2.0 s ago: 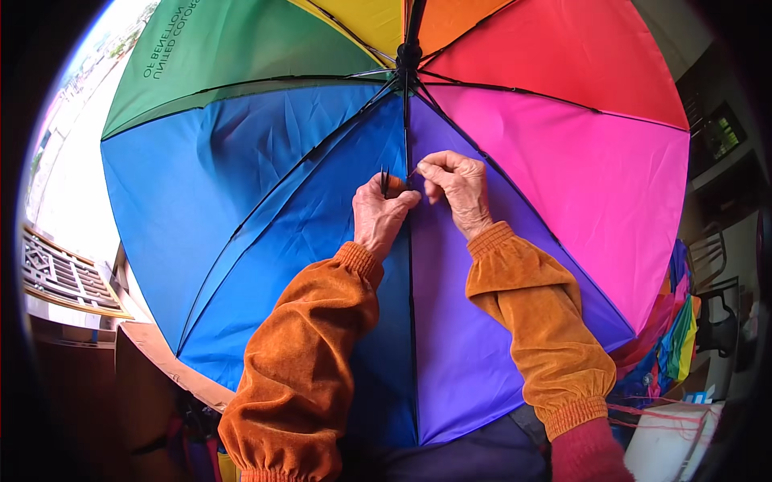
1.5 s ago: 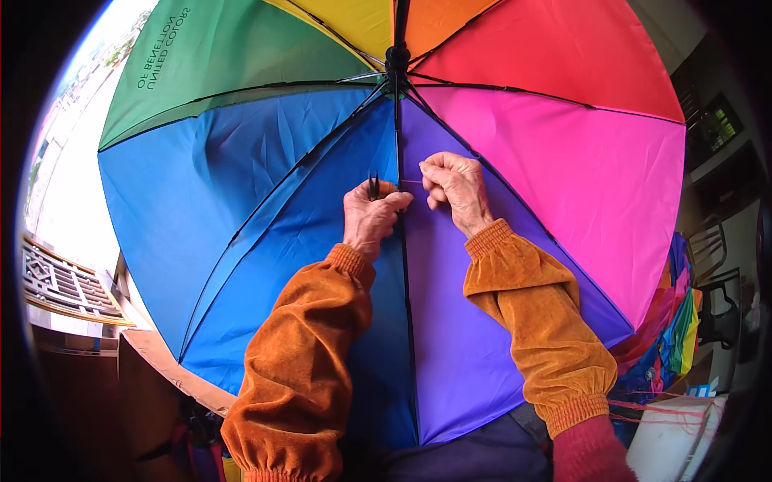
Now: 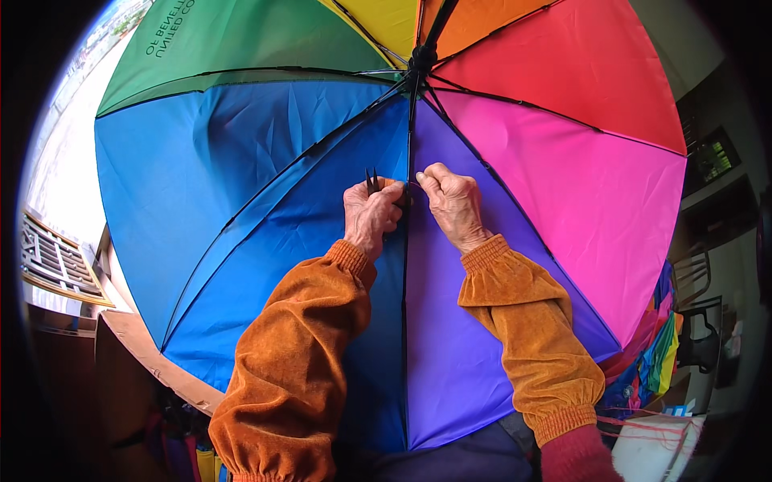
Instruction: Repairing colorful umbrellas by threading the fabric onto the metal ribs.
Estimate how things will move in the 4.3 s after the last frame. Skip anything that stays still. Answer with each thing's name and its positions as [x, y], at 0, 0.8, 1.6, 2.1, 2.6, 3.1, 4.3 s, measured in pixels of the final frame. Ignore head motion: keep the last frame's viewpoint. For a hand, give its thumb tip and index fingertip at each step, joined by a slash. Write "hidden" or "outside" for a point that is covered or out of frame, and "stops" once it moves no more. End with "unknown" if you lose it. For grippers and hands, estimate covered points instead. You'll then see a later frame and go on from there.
left hand: [399, 183]/[399, 192] [397, 184]/[400, 189] [405, 177]/[402, 183] [386, 179]/[382, 188] [395, 181]/[391, 188] [399, 183]/[395, 190] [384, 176]/[382, 188]
right hand: [425, 178]/[431, 181] [427, 193]/[426, 199] [421, 182]/[417, 181] [418, 187]/[414, 177] [421, 183]/[418, 171] [423, 182]/[420, 173] [425, 172]/[425, 178]

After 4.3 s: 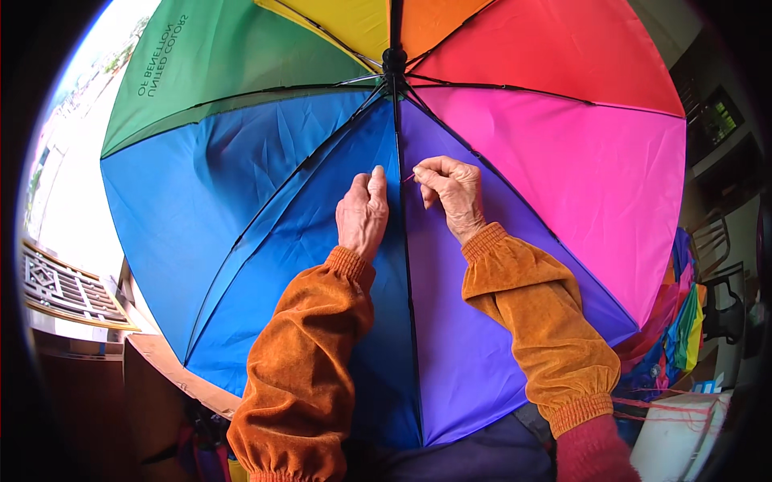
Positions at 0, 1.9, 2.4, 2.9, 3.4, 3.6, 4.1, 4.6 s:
black thread snips: hidden hidden hidden [393, 219] [393, 209] [392, 202] [337, 173] [367, 176]
needle with short pink thread: [413, 176] [413, 178] [423, 158] [424, 156] [418, 160] [429, 151] [467, 192] [418, 185]
left hand: [379, 179]/[380, 191] [398, 189]/[392, 190] [382, 185]/[381, 196] [399, 196]/[413, 204] [398, 185]/[401, 189] [398, 180]/[400, 188] [361, 164]/[363, 170] [393, 183]/[384, 190]
right hand: [418, 170]/[418, 176] [415, 169]/[415, 178] [422, 164]/[420, 172] [423, 162]/[422, 174] [418, 167]/[416, 176] [427, 160]/[426, 170] [466, 200]/[463, 209] [424, 186]/[422, 194]

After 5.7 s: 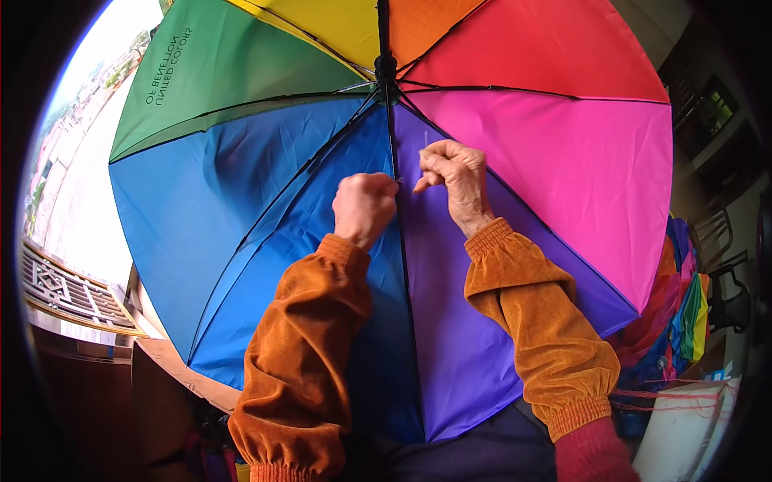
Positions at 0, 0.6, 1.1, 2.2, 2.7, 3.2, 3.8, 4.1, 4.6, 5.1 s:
open rainbow umbrella: [390, 107] [415, 110] [435, 119] [452, 125] [447, 124] [484, 158] [443, 134] [437, 129] [446, 128] [434, 124]
left hand: [390, 186]/[380, 187] [431, 196]/[421, 210] [427, 200]/[414, 214] [374, 177]/[368, 185] [359, 177]/[358, 176] [368, 186]/[364, 196] [358, 173]/[353, 184] [357, 173]/[351, 184] [369, 191]/[357, 195] [370, 193]/[359, 198]
right hand: [424, 154]/[421, 163] [445, 215]/[439, 213] [621, 221]/[618, 231] unknown

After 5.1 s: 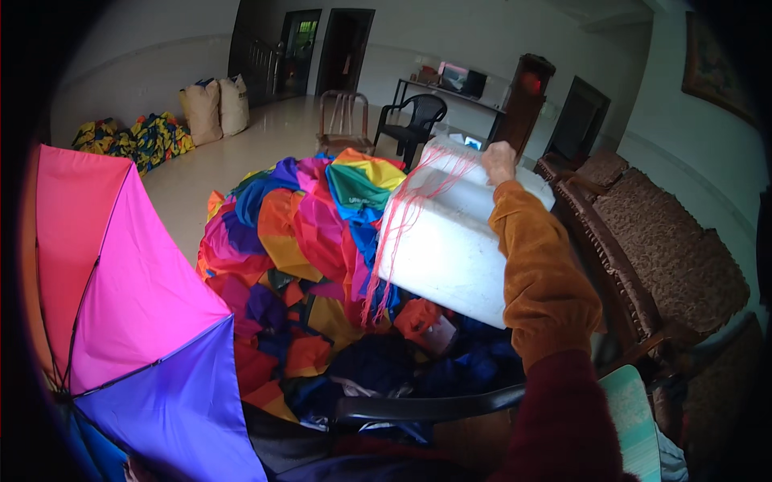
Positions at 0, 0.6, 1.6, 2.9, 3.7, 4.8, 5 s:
open rainbow umbrella: [96, 374] [84, 392] [83, 395] hidden hidden hidden hidden
needle with long pink thread: hidden hidden hidden [170, 227] [147, 447] [153, 430] [152, 432]
left hand: [131, 453]/[134, 463] [123, 452]/[129, 462] [109, 446]/[117, 446] outside [140, 448]/[150, 452] [160, 441]/[168, 444] [156, 442]/[161, 442]
right hand: [492, 152]/[491, 156] [483, 156]/[488, 154] [269, 163]/[265, 165] [218, 175]/[229, 180] [148, 449]/[147, 449] [146, 421]/[151, 421] [147, 425]/[152, 425]

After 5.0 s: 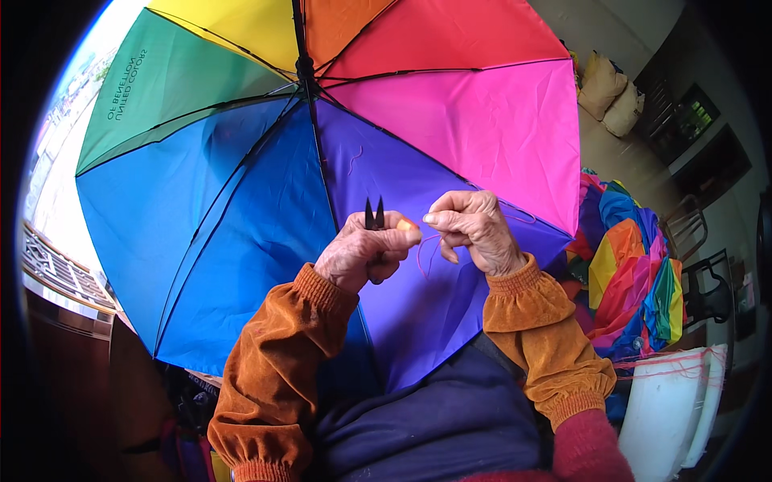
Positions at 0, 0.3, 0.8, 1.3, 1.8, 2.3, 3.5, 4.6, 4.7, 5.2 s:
black thread snips: [374, 219] [363, 225] [389, 236] [377, 217] [336, 211] [370, 226] [385, 234] [324, 210] [310, 210] [381, 228]
needle with long pink thread: [423, 223] [404, 223] [422, 220] [420, 221] [439, 201] [428, 211] [416, 227] [421, 215] [422, 214] [412, 228]
left hand: [415, 233]/[414, 238] [394, 204]/[400, 206] [417, 231]/[414, 229] [420, 231]/[404, 232] [374, 202]/[372, 212] [411, 231]/[406, 241] [413, 245]/[411, 243] [363, 199]/[348, 204] [350, 194]/[341, 197] [407, 234]/[402, 234]
right hand: [431, 215]/[434, 222] [410, 225]/[410, 236] [425, 215]/[426, 224] [430, 213]/[430, 223] [449, 196]/[446, 204] [441, 203]/[439, 209] [421, 218]/[420, 227] [432, 211]/[430, 218] [432, 210]/[429, 217] [419, 222]/[418, 227]

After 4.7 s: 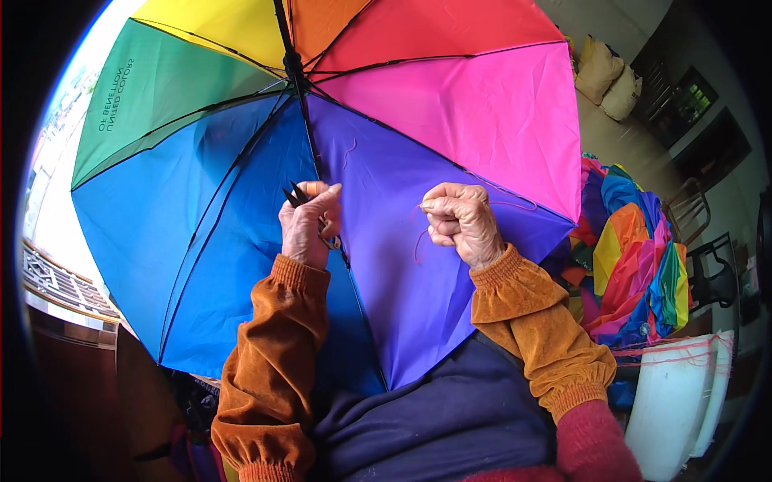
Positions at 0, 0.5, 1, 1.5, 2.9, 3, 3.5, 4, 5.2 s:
black thread snips: [306, 207] [378, 221] [349, 220] hidden hidden hidden hidden hidden hidden
needle with long pink thread: [420, 206] [409, 220] [482, 172] hidden [749, 275] [749, 280] [745, 271] [673, 204] [346, 229]
left hand: [345, 189]/[337, 192] [405, 226]/[400, 227] [379, 227]/[371, 237] [356, 219]/[351, 230] [351, 170]/[349, 160] [356, 167]/[353, 161] [370, 170]/[364, 167] [365, 191]/[362, 187] [204, 243]/[197, 242]
right hand: [429, 202]/[426, 209] [416, 214]/[416, 219] [484, 166]/[484, 165] [466, 186]/[473, 189] [748, 283]/[740, 281] [749, 289]/[745, 280] [742, 279]/[741, 268] [698, 195]/[699, 208] [348, 226]/[347, 233]

